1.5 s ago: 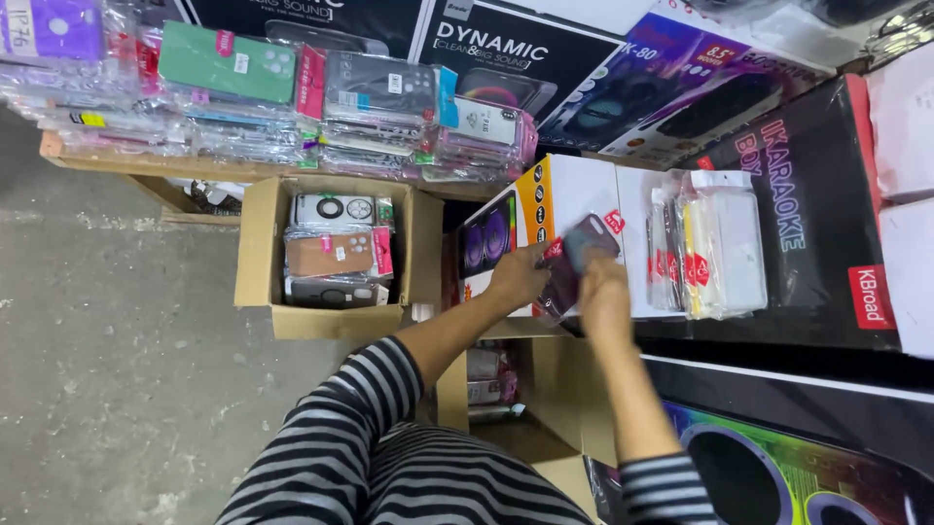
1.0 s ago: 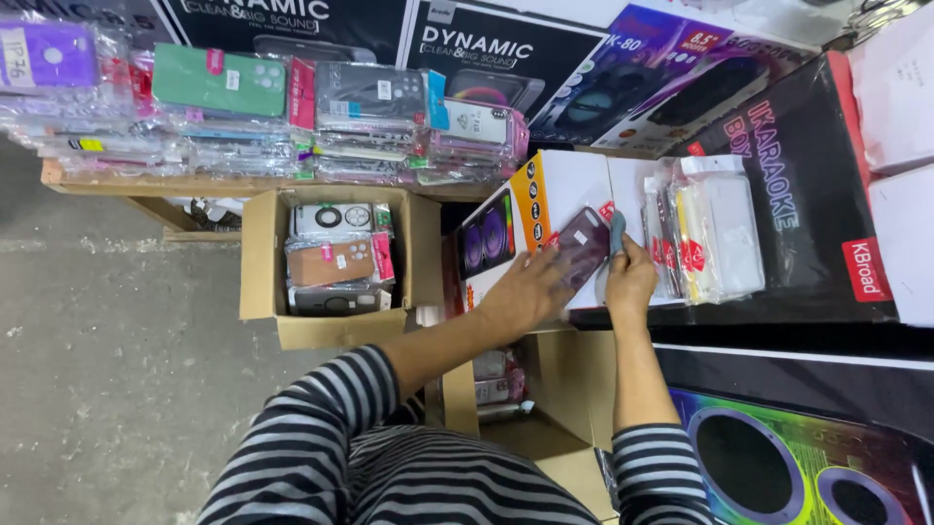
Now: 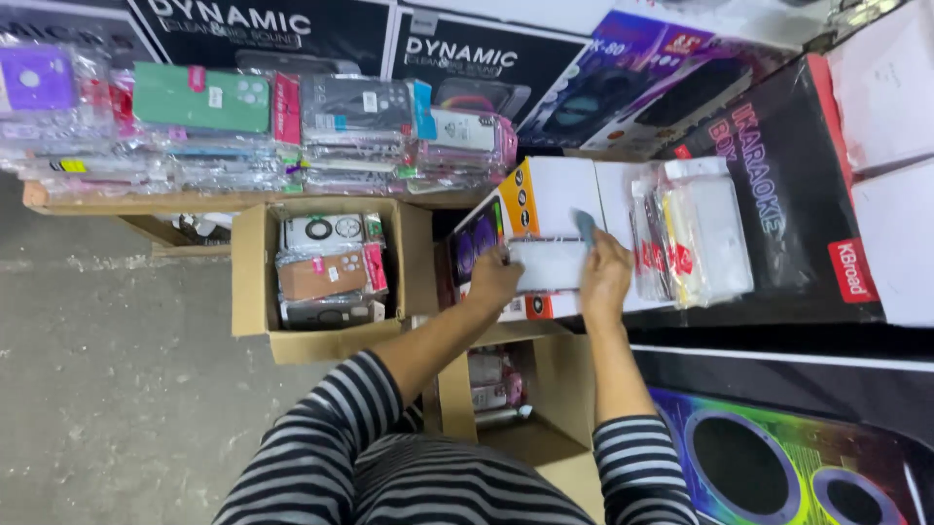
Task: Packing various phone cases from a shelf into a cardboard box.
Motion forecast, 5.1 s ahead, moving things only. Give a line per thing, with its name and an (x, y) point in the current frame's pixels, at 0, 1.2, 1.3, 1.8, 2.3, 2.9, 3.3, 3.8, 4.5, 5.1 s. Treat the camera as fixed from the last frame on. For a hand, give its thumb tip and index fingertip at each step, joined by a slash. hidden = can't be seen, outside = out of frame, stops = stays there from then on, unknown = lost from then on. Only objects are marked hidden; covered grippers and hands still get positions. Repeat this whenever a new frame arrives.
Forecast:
dark maroon phone case: (552, 264) (455, 246) (425, 247) (341, 227) (323, 224) stops
clear white phone case: (711, 233) (711, 233) (711, 233) (711, 233) (711, 233) (701, 220) (576, 192) (573, 248) (566, 232) (556, 247)
gray-blue cloth: (587, 229) (606, 264) (606, 264) (606, 264) (606, 264) (613, 266) (615, 260) (617, 252) (538, 249) (544, 212)
left hand: (522, 271)/(519, 265) (360, 244)/(359, 227) (341, 269)/(341, 250) (260, 243)/(266, 230) (359, 232)/(361, 222) (611, 264)/(623, 254) (605, 235)/(573, 215) (529, 241)/(526, 226) (522, 258)/(528, 230) (531, 262)/(526, 209)
right hand: (591, 251)/(588, 234) (494, 246)/(499, 224) (459, 246)/(465, 230) (370, 234)/(377, 227) (438, 229)/(442, 207) (703, 265)/(708, 251) (590, 268)/(594, 257) (613, 262)/(620, 239) (537, 276)/(531, 255) (554, 226)/(539, 211)

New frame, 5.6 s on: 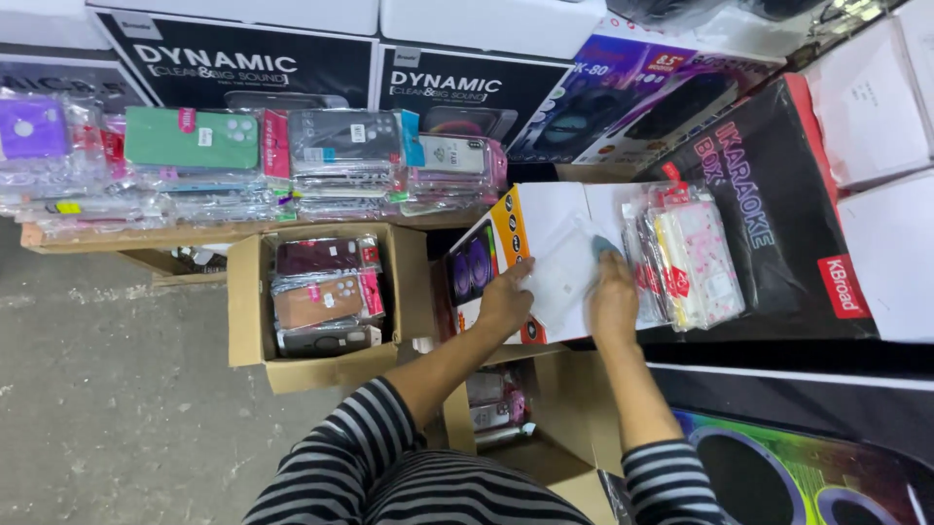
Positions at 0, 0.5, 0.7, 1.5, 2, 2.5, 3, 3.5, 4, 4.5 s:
clear white phone case: (563, 268) (564, 264) (584, 248) (541, 274) (540, 242) (412, 264) (314, 281) stops
pink floral phone case: (699, 261) (699, 261) (699, 261) (699, 261) (699, 261) (699, 261) (699, 261) (699, 261) (701, 239) (560, 229)
gray-blue cloth: (604, 249) (601, 269) (653, 286) (576, 236) (612, 247) (608, 262) (608, 262) (608, 262) (608, 262) (599, 250)
left hand: (523, 292)/(528, 261) (529, 285)/(528, 259) (542, 266)/(565, 260) (531, 289)/(527, 273) (503, 271)/(500, 242) (329, 277)/(337, 266) (270, 296)/(249, 276) (456, 256)/(461, 237) (662, 281)/(670, 273) (559, 250)/(547, 242)
right hand: (604, 277)/(600, 252) (607, 299)/(601, 274) (659, 299)/(666, 275) (580, 262)/(573, 239) (612, 260)/(608, 245) (459, 261)/(466, 253) (368, 296)/(387, 273) (522, 260)/(524, 241) (703, 288)/(712, 272) (609, 266)/(613, 249)

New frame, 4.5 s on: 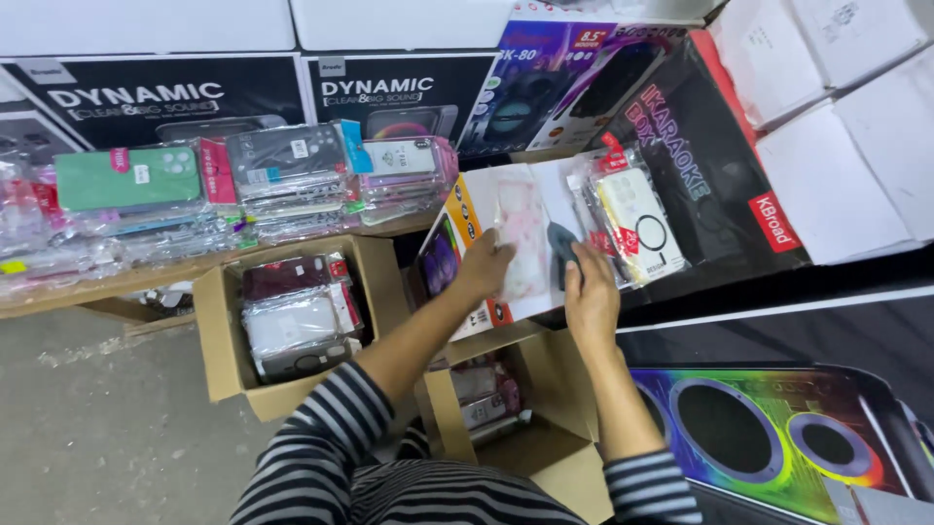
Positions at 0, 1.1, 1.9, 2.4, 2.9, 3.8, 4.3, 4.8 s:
pink floral phone case: (520, 233) (515, 268) (508, 235) (511, 265) (509, 269) (415, 278) (283, 308) (284, 329)
gray-blue cloth: (563, 248) (529, 215) (581, 245) (548, 245) (552, 239) (586, 261) stops
left hand: (521, 254)/(510, 248) (491, 289)/(496, 255) (486, 271)/(486, 237) (490, 280)/(458, 243) (492, 285)/(489, 275) (397, 287)/(400, 273) (268, 322)/(258, 306) (293, 342)/(281, 332)
right hand: (569, 263)/(571, 245) (545, 227)/(528, 212) (585, 268)/(579, 254) (554, 274)/(547, 249) (555, 260)/(550, 245) (515, 251)/(502, 237) (368, 307)/(360, 281) (378, 331)/(375, 307)

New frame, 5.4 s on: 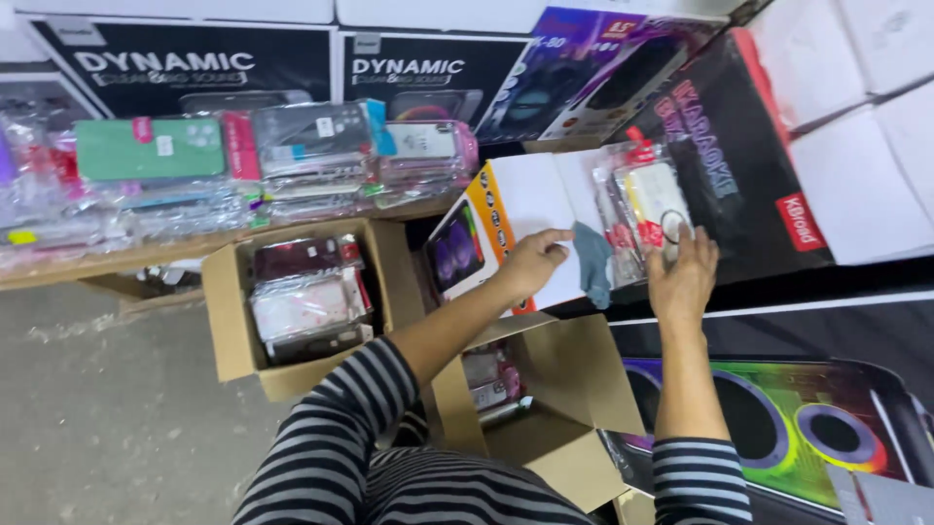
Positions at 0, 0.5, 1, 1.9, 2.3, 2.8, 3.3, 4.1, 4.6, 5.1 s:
white phone case with black ring: (658, 209) (586, 190) (524, 255) (521, 266) (522, 266) (554, 245) (547, 268) (493, 229) (402, 272) (305, 266)
gray-blue cloth: (591, 262) (591, 250) (591, 236) (558, 226) (543, 245) (617, 244) (486, 243) (572, 226) (592, 255) (592, 255)
left hand: (563, 254)/(572, 238) (588, 225)/(580, 213) (504, 261)/(502, 236) (496, 275)/(500, 245) (498, 273)/(499, 243) (536, 268)/(538, 256) (496, 271)/(485, 246) (449, 247)/(442, 225) (335, 297)/(332, 270) (252, 295)/(244, 277)
right hand: (652, 252)/(681, 226) (596, 255)/(595, 244) (590, 256)/(592, 232) (562, 247)/(555, 228) (548, 271)/(541, 247) (616, 259)/(624, 240) (500, 269)/(487, 245) (577, 250)/(574, 229) (451, 265)/(457, 238) (351, 261)/(366, 233)

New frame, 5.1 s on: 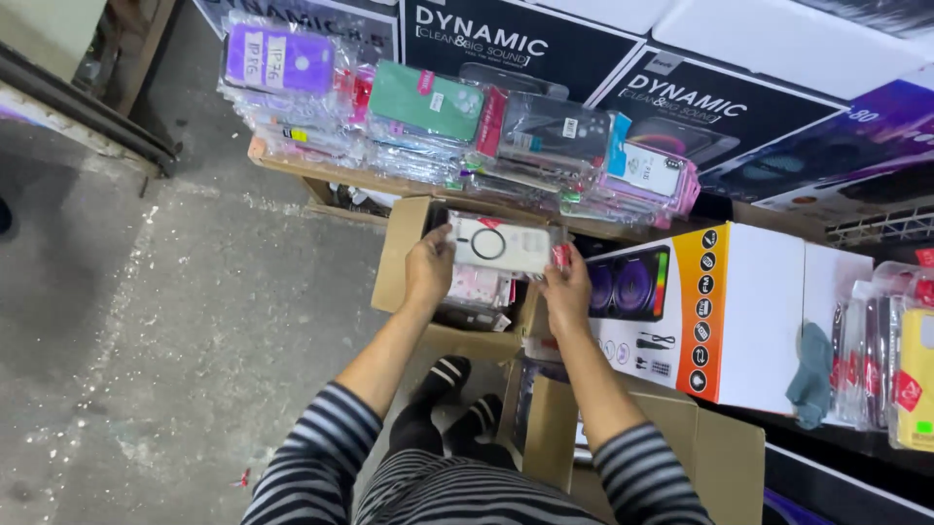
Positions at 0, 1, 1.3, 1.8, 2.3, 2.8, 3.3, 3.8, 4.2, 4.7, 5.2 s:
white phone case with black ring: (501, 245) (465, 238) (478, 248) (477, 238) stops
yellow phone case: (918, 376) (918, 376) (918, 376) (918, 376) outside (786, 337) (770, 370) (762, 386) (753, 379) (758, 365) (787, 390)
gray-blue cloth: (810, 375) (810, 375) (810, 375) (810, 375) (810, 375) (810, 375) (788, 402) (787, 310) (787, 347) (783, 424) (803, 374)
left hand: (452, 250)/(452, 231) (464, 260)/(459, 252) (472, 265)/(468, 248) (694, 326)/(712, 306) (823, 438)/(842, 428) (785, 377)/(779, 343) (739, 382)/(749, 341) (739, 390)/(750, 346) (725, 382)/(740, 345) (730, 360)/(730, 340) (767, 397)/(786, 366)
right hand: (546, 264)/(571, 244) (528, 299)/(525, 281) (517, 295)/(514, 274) (874, 395)/(915, 382) (908, 459)/outside (798, 407)/(796, 394) (797, 436)/(773, 426) (813, 335)/(797, 306) (782, 378)/(782, 355) (794, 452)/(801, 429) (802, 407)/(814, 380)

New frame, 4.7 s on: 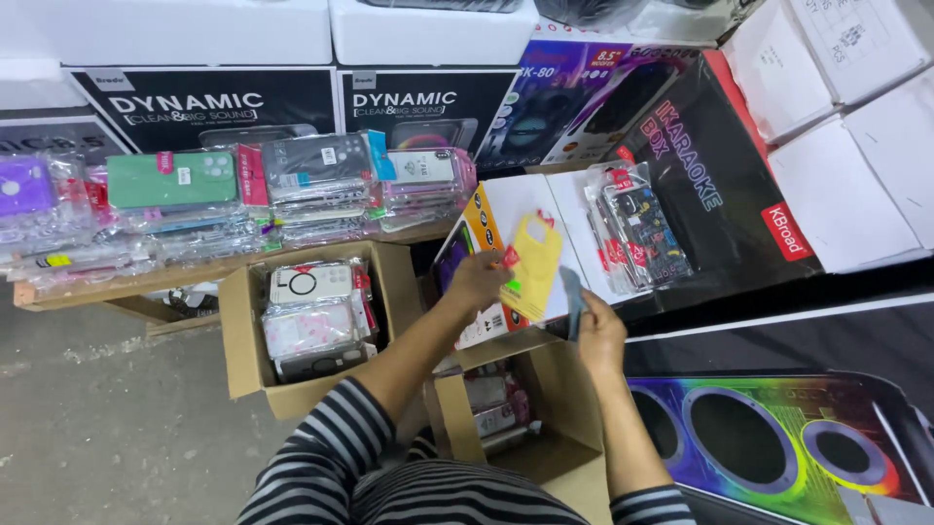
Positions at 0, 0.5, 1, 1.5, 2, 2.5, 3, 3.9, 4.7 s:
yellow phone case: (531, 265) (531, 272) (515, 277) (469, 258) (331, 302) (294, 314) (296, 306) (243, 314) (315, 318)
black patterned phone case: (649, 230) (649, 230) (649, 230) (649, 230) (649, 230) (649, 230) (649, 230) (649, 230) (622, 220)
gray-blue cloth: (572, 299) (563, 255) (550, 244) (566, 240) (574, 244) stops
left hand: (507, 273)/(504, 258) (521, 285)/(510, 255) (499, 293)/(485, 273) (438, 283)/(436, 254) (283, 299)/(273, 277) (256, 334)/(251, 314) (286, 308)/(290, 290) (324, 289)/(328, 265) (608, 239)/(598, 234)
right hand: (585, 315)/(579, 295) (572, 279)/(567, 255) (556, 266)/(546, 246) (571, 255)/(567, 238) (410, 287)/(406, 268) (352, 315)/(354, 289) (338, 318)/(334, 288) (367, 282)/(356, 264) (625, 247)/(628, 246)

